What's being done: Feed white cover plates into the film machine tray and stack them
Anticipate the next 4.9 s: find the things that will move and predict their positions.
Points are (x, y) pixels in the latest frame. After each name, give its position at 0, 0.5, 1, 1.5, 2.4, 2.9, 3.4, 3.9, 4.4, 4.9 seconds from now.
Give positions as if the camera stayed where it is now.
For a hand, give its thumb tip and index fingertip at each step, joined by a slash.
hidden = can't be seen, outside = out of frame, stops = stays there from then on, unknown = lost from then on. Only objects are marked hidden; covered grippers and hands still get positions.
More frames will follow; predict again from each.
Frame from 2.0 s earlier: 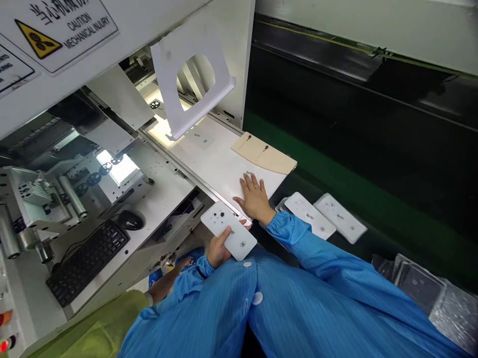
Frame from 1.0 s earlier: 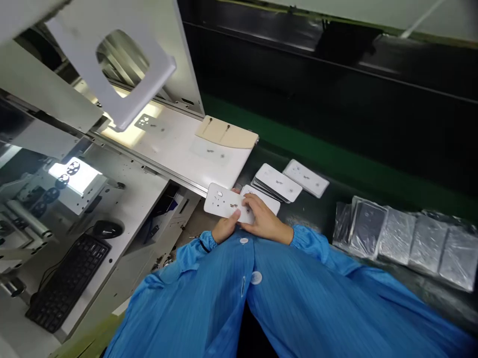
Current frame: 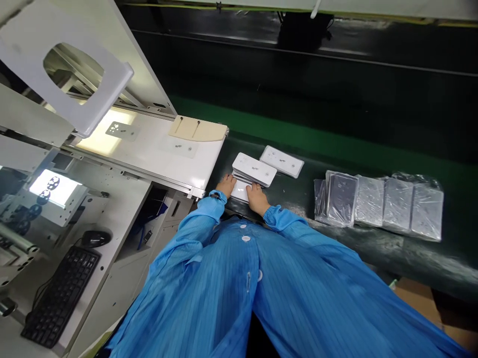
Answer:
pack of white cover plates: (282, 161) (282, 161) (280, 161) (279, 161) (249, 215) (215, 213) (216, 215) (224, 219) (223, 217) (220, 214)
left hand: (230, 184)/(237, 182) (230, 184)/(236, 183) (241, 218)/(243, 213) (234, 221)/(235, 216) (250, 208)/(265, 205) (222, 228)/(223, 195) (224, 235)/(234, 205) (229, 249)/(243, 217) (228, 246)/(241, 218) (226, 242)/(238, 214)
right hand: (252, 198)/(247, 190) (256, 206)/(255, 197) (281, 172)/(289, 158) (282, 173)/(289, 154) (260, 197)/(261, 198) (256, 178)/(256, 167) (260, 176)/(257, 171) (269, 164)/(270, 166) (265, 166)/(267, 168) (261, 165)/(262, 165)

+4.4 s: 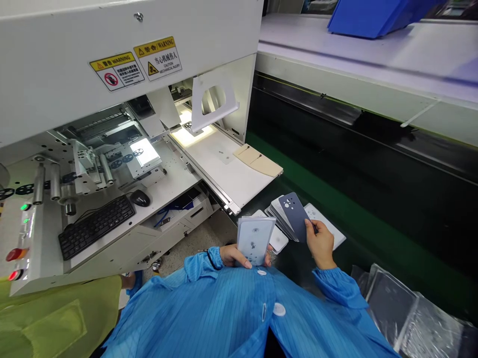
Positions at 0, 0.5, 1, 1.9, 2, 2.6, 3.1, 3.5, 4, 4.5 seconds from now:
pack of white cover plates: (255, 240) (252, 235) (245, 228) (230, 212) stops
white cover plate with dark back: (294, 215) (291, 214) (276, 204) (247, 187) (246, 187) (242, 175) (239, 169) (238, 167) stops
left hand: (247, 268)/(268, 251) (247, 263)/(268, 246) (241, 256)/(261, 238) (229, 238)/(246, 221) (229, 236)/(246, 220) (228, 235)/(243, 219) (226, 235)/(243, 218) stops
right hand: (307, 218)/(305, 222) (302, 216)/(302, 217) (287, 207)/(284, 206) (236, 193)/(238, 183) (234, 195)/(237, 184) (233, 190)/(235, 179) (234, 187)/(236, 177) unknown

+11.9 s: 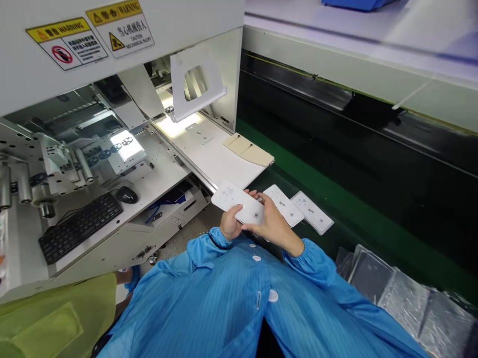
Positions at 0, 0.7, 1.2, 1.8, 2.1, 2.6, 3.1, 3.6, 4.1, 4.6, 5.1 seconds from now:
pack of white cover plates: (238, 203) (215, 194) (208, 198) (207, 196) (206, 196) (205, 197) (237, 205) (260, 216) (256, 215) (261, 219) (261, 219)
white cover plate: hidden (220, 180) (235, 161) (228, 154) (226, 152) (222, 147) stops
left hand: (245, 204)/(247, 190) (223, 185)/(219, 179) (205, 186)/(212, 186) (206, 184)/(211, 184) (204, 185)/(210, 185) (206, 191)/(212, 185) (243, 203)/(246, 195) (249, 227)/(241, 204) (245, 217)/(248, 204) (245, 229)/(247, 217) (243, 234)/(246, 223)
right hand: (242, 223)/(255, 193) (225, 201)/(230, 181) (228, 172)/(232, 159) (213, 173)/(224, 164) (211, 172)/(224, 162) (215, 174)/(218, 168) (236, 228)/(247, 209) (266, 237)/(271, 227) (262, 232)/(263, 221) (309, 223)/(321, 211) (308, 219)/(322, 209)

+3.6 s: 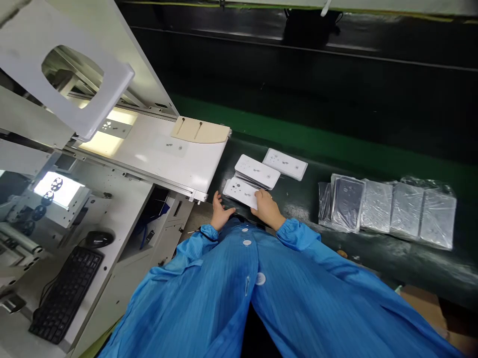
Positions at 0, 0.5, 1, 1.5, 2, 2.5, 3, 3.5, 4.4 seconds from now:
pack of white cover plates: (285, 164) (285, 164) (282, 163) (284, 164) (296, 159) (226, 209) (219, 215) (215, 214) (189, 221)
white cover plate with dark back: (258, 170) (258, 170) (258, 170) (258, 170) (258, 170) (258, 170) (252, 169) (253, 169) (199, 158)
left hand: (235, 208)/(219, 190) (230, 198)/(227, 185) (233, 210)/(231, 198) (233, 216)/(232, 204) (259, 213)/(256, 199) (210, 196)/(222, 189) (211, 211)/(221, 196) (209, 209)/(221, 198) (181, 219)/(194, 202)
right hand: (254, 208)/(255, 197) (249, 205)/(247, 194) (287, 174)/(294, 158) (285, 172)/(294, 156) (295, 167)/(291, 162) (258, 181)/(257, 170) (262, 181)/(260, 175) (265, 181)/(262, 176) (212, 160)/(207, 156)

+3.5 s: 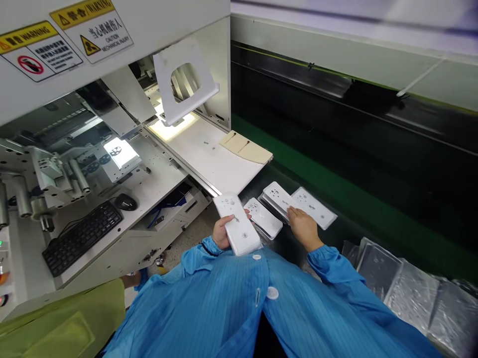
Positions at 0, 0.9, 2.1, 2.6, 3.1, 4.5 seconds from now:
pack of white cover plates: (237, 224) (212, 219) (208, 209) (206, 209) (205, 209) (269, 232)
white cover plate with dark back: (281, 199) (239, 169) (234, 180) (232, 174) hidden (235, 166)
left hand: (233, 216)/(246, 211) (208, 214)/(222, 205) (204, 206)/(215, 198) (203, 206)/(214, 197) (201, 205)/(214, 197) (256, 246)/(281, 244)
right hand: (289, 214)/(287, 209) (250, 176)/(245, 171) (219, 187)/(226, 175) (217, 179)/(226, 168) unknown

